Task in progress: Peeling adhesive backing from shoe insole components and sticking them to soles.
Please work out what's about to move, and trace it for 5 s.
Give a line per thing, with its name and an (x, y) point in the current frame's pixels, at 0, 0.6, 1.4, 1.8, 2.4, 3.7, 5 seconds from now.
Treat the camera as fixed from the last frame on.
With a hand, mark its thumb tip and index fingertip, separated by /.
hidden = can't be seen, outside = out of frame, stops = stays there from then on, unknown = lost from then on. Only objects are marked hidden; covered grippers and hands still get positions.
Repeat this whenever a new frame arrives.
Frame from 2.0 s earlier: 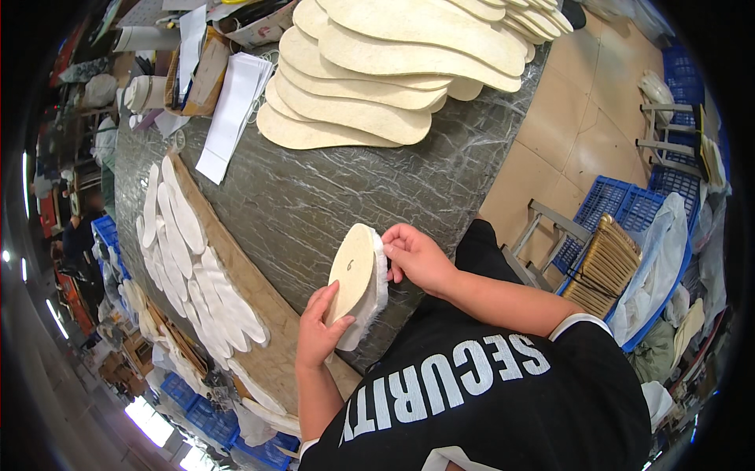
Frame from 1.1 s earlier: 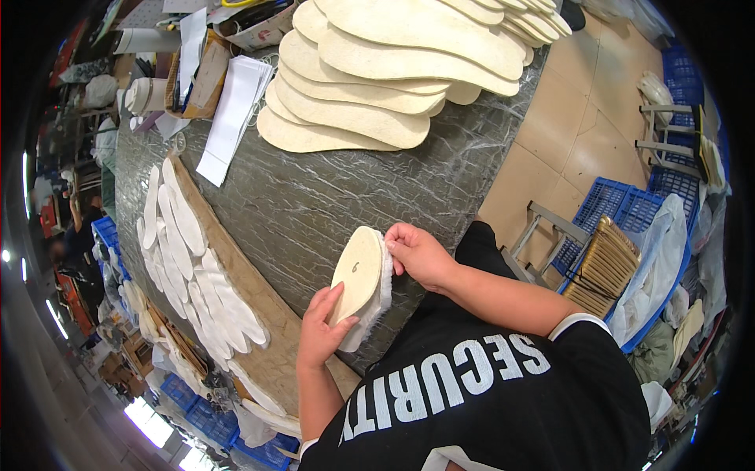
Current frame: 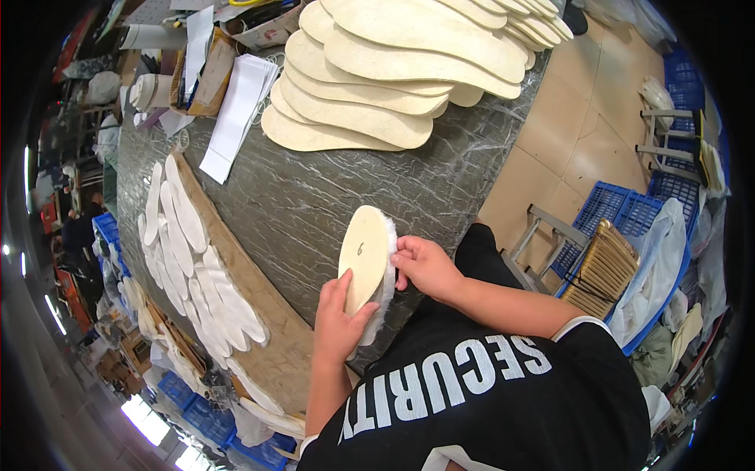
cream insole board marked 6: (362, 258) (366, 254) (365, 256) (367, 255) (368, 261) (391, 261) (395, 266)
white fleece insole liner: (386, 279) (392, 272) (394, 267) (395, 262) hidden (362, 257) (384, 245)
left hand: (375, 309)/(347, 274) (385, 301)/(349, 269) (386, 300)/(348, 266) (388, 297)/(351, 265) (386, 304)/(361, 266) (399, 298)/(389, 259) (382, 263)/(377, 247)
right hand: (389, 260)/(383, 255) (405, 267)/(402, 257) (421, 281)/(406, 266) (420, 282)/(404, 266) (404, 260)/(384, 233) (384, 220)/(387, 214) (426, 251)/(402, 229)

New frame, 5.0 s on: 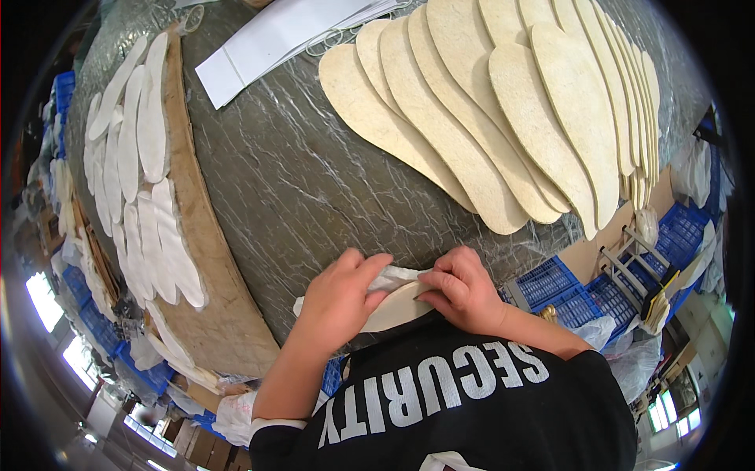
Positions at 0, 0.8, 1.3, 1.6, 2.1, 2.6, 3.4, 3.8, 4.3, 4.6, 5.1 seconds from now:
cream insole board marked 6: (393, 306) (398, 311) (391, 307) (395, 301) (393, 292) (399, 281) (400, 286) (402, 284) (388, 291) (392, 282) (409, 284)
white fleece insole liner: (389, 278) (387, 298) (379, 290) (380, 281) (386, 266) (391, 251) (398, 256) (400, 256) (374, 265) (371, 265) (367, 265)
left hand: (379, 294)/(379, 274) (405, 301)/(405, 293) (410, 288)/(407, 288) (410, 291)/(406, 290) (371, 289)/(357, 273) (384, 273)/(377, 269) (390, 282)/(380, 280) (389, 275)/(383, 280) (329, 300)/(319, 282) (314, 267)/(307, 260) (328, 251)/(325, 251)
right hand: (426, 301)/(421, 279) (426, 310)/(434, 300) (428, 303)/(439, 288) (429, 300)/(429, 272) (446, 288)/(450, 280) (451, 270)/(459, 265) (455, 266)/(464, 260) (456, 271)/(465, 257) (414, 301)/(400, 270) (359, 276)/(352, 264) (385, 253)/(373, 252)

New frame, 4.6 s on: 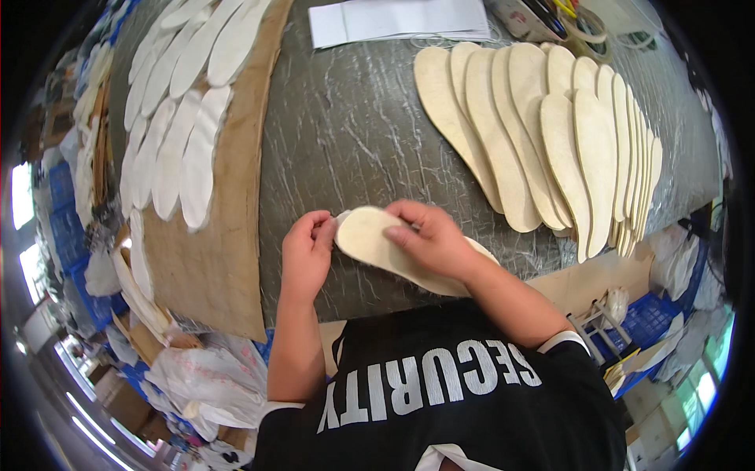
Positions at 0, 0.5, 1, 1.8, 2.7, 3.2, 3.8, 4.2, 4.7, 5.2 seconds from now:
cream insole board marked 6: (410, 252) (430, 254) (413, 260) (412, 262) (414, 275) (413, 281) (401, 283) (399, 282) (418, 261) (407, 298)
white fleece insole liner: (392, 234) (388, 233) (375, 226) (383, 250) (383, 250) (391, 256) (389, 271) (382, 273) (413, 276) (406, 313)
left hand: (334, 223)/(327, 216) (349, 215)/(345, 215) (355, 224)/(361, 223) (360, 253)/(367, 251) (370, 287)/(357, 277) (373, 294)/(362, 278) (341, 292)/(331, 283) (335, 287)/(326, 279) (355, 297)/(330, 284) (358, 306)/(357, 307)
right hand: (383, 237)/(378, 226) (420, 218)/(407, 216) (399, 225)/(403, 234) (404, 230)/(406, 238) (395, 264)/(402, 260) (386, 284)/(393, 271) (389, 294)/(388, 256) (385, 293)/(385, 268) (390, 236)/(377, 257) (378, 272)/(367, 292)

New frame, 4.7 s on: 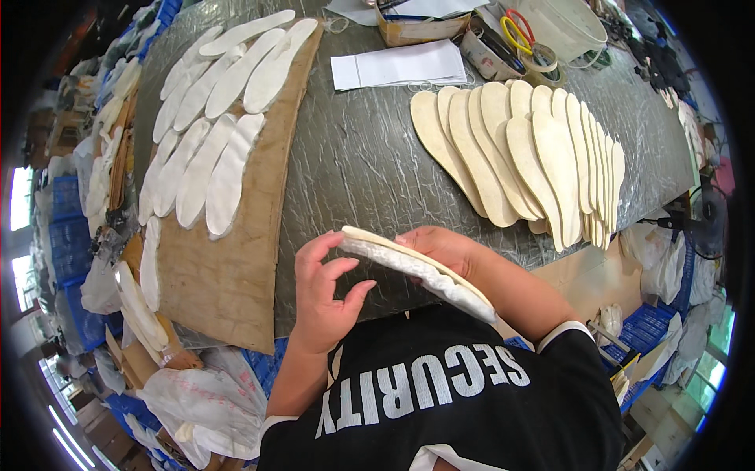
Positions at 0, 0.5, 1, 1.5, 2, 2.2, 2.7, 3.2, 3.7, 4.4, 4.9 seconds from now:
cream insole board marked 6: (419, 258) (413, 286) (417, 286) (427, 292) (414, 282) (422, 293) (417, 303) (420, 308) (408, 288) (410, 296) (406, 301)
white fleece insole liner: (415, 272) (413, 299) (418, 302) (422, 304) (420, 305) (419, 306) (420, 321) (424, 323) (418, 306) stops
left hand: (369, 283)/(351, 263) (373, 286)/(374, 283) (380, 294)/(384, 290) (386, 304)/(390, 294) (383, 308)/(388, 306) (370, 299)/(371, 294) (397, 317)/(395, 301) (406, 318)/(408, 314) (396, 304)/(395, 296) (409, 310)/(410, 305) (401, 312)/(402, 309)
right hand: (394, 238)/(384, 257) (385, 271)/(376, 290) (389, 288)/(387, 296) (399, 267)/(386, 276) (400, 261)/(394, 270) (396, 267)/(392, 280) (391, 274)/(382, 286) (381, 284)/(361, 287) (432, 313)/(412, 301) (441, 314)/(413, 299) (426, 326)/(421, 297)

